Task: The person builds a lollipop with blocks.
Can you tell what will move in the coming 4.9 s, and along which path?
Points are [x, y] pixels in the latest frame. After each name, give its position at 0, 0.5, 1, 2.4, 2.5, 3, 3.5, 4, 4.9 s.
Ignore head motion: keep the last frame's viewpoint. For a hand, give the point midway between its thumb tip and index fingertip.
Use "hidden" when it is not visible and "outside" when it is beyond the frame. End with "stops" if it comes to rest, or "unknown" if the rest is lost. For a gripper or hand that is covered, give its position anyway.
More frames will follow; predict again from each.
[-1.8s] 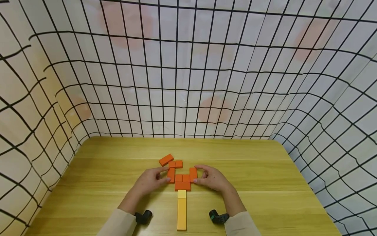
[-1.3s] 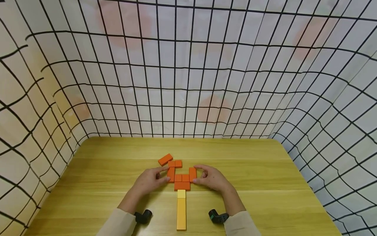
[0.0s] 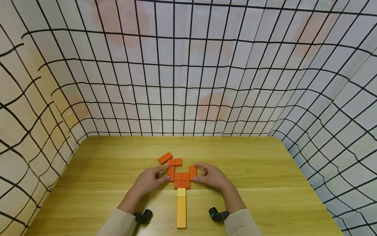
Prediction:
right hand: [195, 172] [196, 171] [196, 172] [196, 171] [196, 171] [196, 168] [192, 161] [185, 160] [182, 162]

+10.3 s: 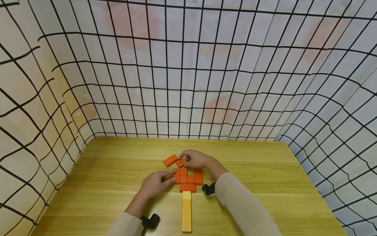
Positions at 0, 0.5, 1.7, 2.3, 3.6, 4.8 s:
small orange square block: [180, 163] [184, 161] [188, 161] [191, 164] [191, 170] [191, 172]
right hand: [183, 162] [188, 161] [192, 162] [195, 164] [194, 171] [200, 172]

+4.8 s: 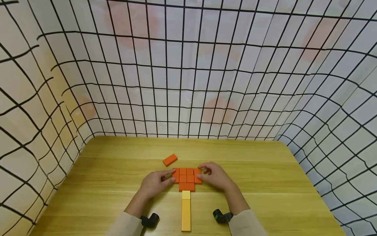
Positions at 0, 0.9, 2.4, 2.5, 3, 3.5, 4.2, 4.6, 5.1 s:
left hand: [178, 174] [178, 174] [178, 174] [178, 174] [178, 173] [171, 162] [169, 164] [170, 165] [173, 164]

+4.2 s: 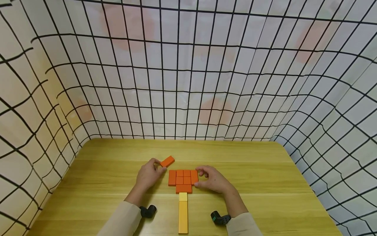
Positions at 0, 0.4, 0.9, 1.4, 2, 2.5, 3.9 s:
orange rectangular block: [167, 162] [168, 162] [171, 163] [176, 163] [180, 165] [183, 165] [183, 167]
left hand: [166, 166] [167, 166] [169, 166] [173, 166] [178, 166] [180, 165] [181, 165]

